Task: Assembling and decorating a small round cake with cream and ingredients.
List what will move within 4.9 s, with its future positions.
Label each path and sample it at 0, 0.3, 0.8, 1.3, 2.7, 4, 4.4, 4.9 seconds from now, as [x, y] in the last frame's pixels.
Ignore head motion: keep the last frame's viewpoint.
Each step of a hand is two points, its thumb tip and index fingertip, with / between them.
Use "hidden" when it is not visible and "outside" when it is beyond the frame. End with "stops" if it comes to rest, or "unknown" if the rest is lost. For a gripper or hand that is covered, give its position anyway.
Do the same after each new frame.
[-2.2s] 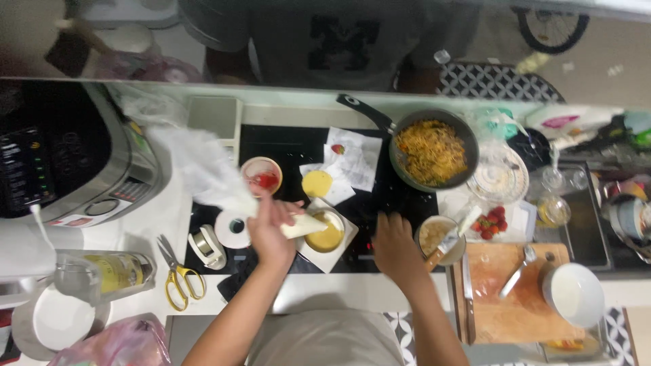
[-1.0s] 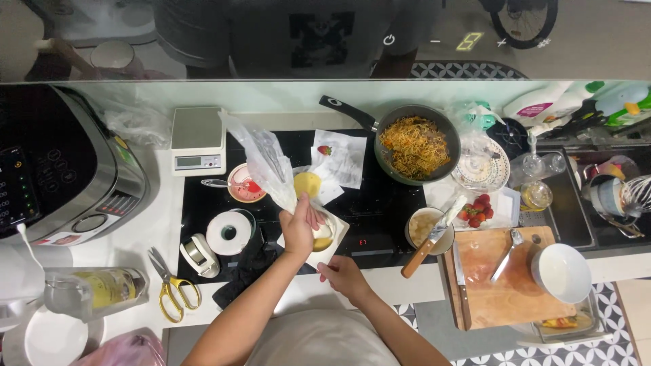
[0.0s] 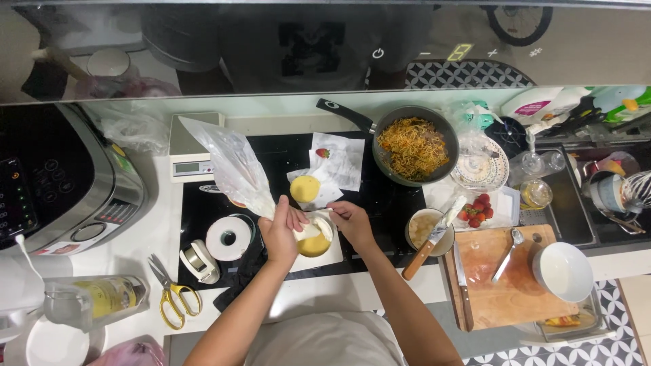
clear piping bag of white cream: [252, 186] [252, 186] [265, 184] [252, 186] [277, 189] [270, 183] [260, 176] [270, 178]
left hand: [283, 197]/[288, 228] [282, 197]/[286, 227] [292, 196]/[297, 225] [279, 196]/[281, 225] [295, 201]/[296, 229] [293, 196]/[295, 210] [277, 181]/[283, 209] [288, 185]/[293, 209]
right hand: [330, 214]/[328, 209] [330, 210]/[329, 212] [327, 210]/[325, 212] [333, 208]/[331, 205] [321, 264]/[334, 221] [330, 249]/[331, 210] [313, 272]/[328, 219] [317, 268]/[329, 217]

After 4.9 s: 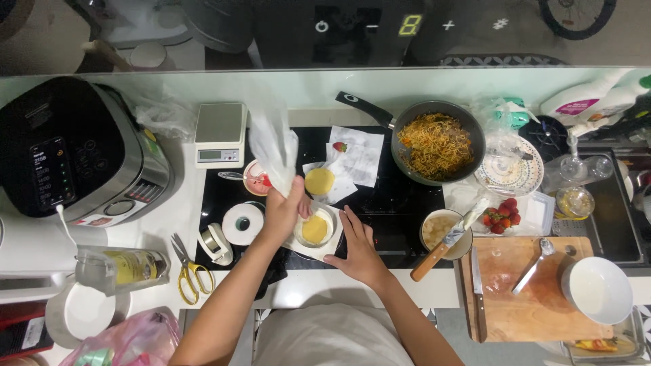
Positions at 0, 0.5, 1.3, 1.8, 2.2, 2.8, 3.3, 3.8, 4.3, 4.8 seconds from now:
clear piping bag of white cream: [281, 169] [310, 171] [308, 177] [309, 179] [304, 179] [347, 194] [528, 262] [528, 256] [522, 265] [522, 265]
icing spatula with wooden handle: [451, 238] [451, 238] [451, 238] [451, 238] [451, 238] [451, 238] [451, 238] [451, 238] [451, 227] [456, 163]
left hand: [298, 176]/[302, 201] [324, 200]/[325, 206] [330, 198]/[330, 214] [327, 204]/[329, 208] [326, 201]/[328, 206] [384, 229]/[379, 247] [405, 261]/[404, 251] [377, 276]/[375, 277] [428, 257]/[418, 252] [421, 179]/[414, 175]
right hand: [325, 262]/[341, 211] [325, 262]/[343, 211] [327, 263]/[343, 212] [326, 264]/[343, 213] [326, 266]/[343, 214] [373, 288]/[401, 225] [501, 322]/[526, 296] [504, 312]/[535, 293] [441, 253]/[476, 241] [414, 249]/[471, 222]

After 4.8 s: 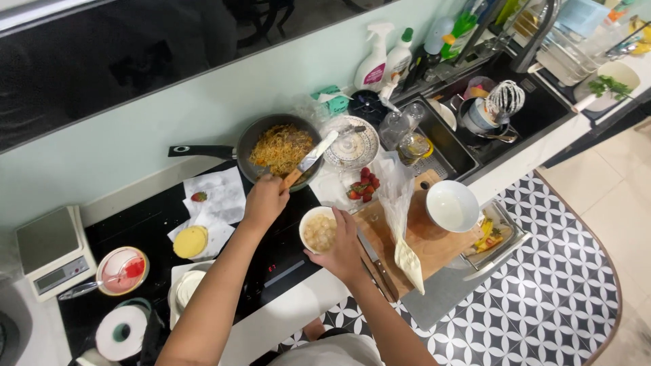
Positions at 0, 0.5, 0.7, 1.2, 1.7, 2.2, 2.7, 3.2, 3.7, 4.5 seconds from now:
small white bowl of pale fruit pieces: [321, 231] [272, 280] [242, 294] [241, 312] [252, 290] [231, 295] [232, 290] [248, 274] [247, 276] [239, 294]
left hand: [286, 191]/[279, 190] [262, 280]/[270, 260] [236, 305]/[239, 280] [212, 312]/[208, 302] [198, 291]/[200, 279] [249, 294]/[241, 281] [227, 293]/[216, 280] [189, 296]/[188, 281] [191, 298]/[192, 281] [250, 306]/[248, 287]
right hand: [307, 254]/[335, 208] [277, 316]/[272, 251] [256, 330]/[237, 266] [261, 348]/[237, 276] [264, 327]/[253, 255] [252, 327]/[223, 269] [251, 324]/[227, 258] [262, 308]/[249, 240] [261, 310]/[247, 241] [262, 321]/[233, 263]

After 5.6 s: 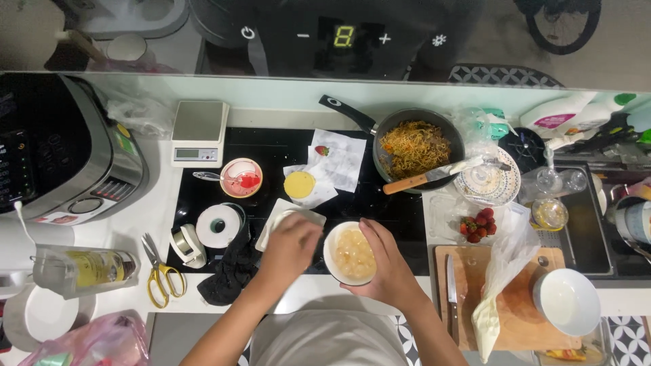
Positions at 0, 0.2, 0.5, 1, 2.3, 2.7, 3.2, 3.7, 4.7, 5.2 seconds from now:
small white bowl of pale fruit pieces: [352, 253] [343, 254] [341, 261] [340, 260] [346, 254] [339, 258] [360, 253] [358, 253] [342, 255] [336, 260]
left hand: [313, 236]/[315, 232] [351, 271]/[355, 260] [353, 274]/[358, 263] [340, 266]/[341, 253] [311, 245]/[313, 238] [347, 275]/[344, 270] [281, 237]/[285, 226] [271, 240]/[285, 231] [333, 262]/[330, 261] [336, 274]/[331, 268]
right hand: [343, 287]/[362, 223] [342, 285]/[353, 225] [346, 292]/[349, 232] [336, 294]/[347, 229] [339, 288]/[354, 224] [340, 291]/[346, 229] [349, 287]/[369, 222] [349, 286]/[369, 221] [337, 287]/[345, 228] [335, 292]/[337, 233]

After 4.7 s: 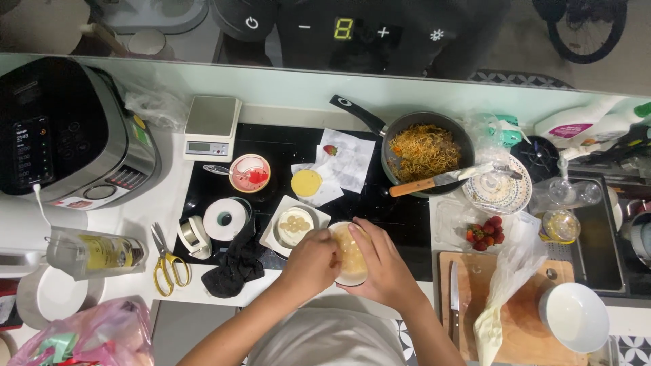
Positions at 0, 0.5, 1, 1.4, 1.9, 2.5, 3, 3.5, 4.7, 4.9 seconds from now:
small white bowl of pale fruit pieces: [347, 254] [341, 258] [346, 265] [356, 261] [355, 258] [352, 261] [361, 258] [358, 258] [356, 261] [353, 262]
left hand: [338, 261]/[336, 259] [341, 274]/[336, 267] [354, 289]/[351, 285] [307, 234]/[306, 227] [301, 239]/[304, 239] [337, 263]/[340, 251] [298, 240]/[301, 232] [288, 234]/[295, 222] [342, 252]/[347, 245] [354, 263]/[359, 252]
right hand: [341, 286]/[351, 227] [338, 290]/[343, 231] [344, 296]/[350, 239] [347, 293]/[361, 234] [347, 289]/[365, 230] [345, 292]/[360, 233] [352, 289]/[371, 229] [349, 289]/[369, 228] [344, 297]/[370, 231] [342, 298]/[364, 233]

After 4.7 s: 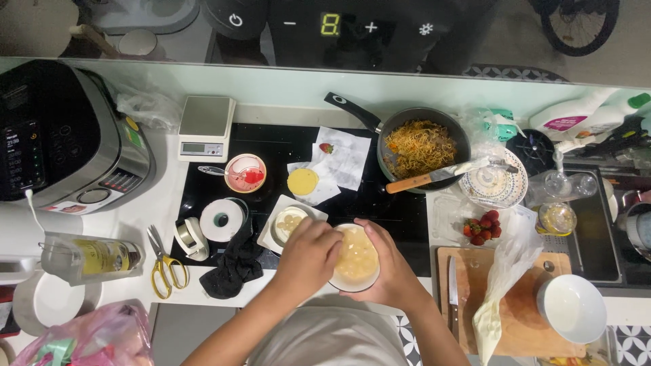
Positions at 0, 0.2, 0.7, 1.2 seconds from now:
small white bowl of pale fruit pieces: [352, 258] [350, 259] [360, 259] [367, 261]
left hand: [339, 250]/[343, 242] [351, 261]/[356, 249] [298, 233]/[297, 228] [279, 235]/[279, 234]
right hand: [341, 295]/[366, 228] [339, 295]/[360, 230] [352, 293]/[375, 227] [356, 294]/[381, 231]

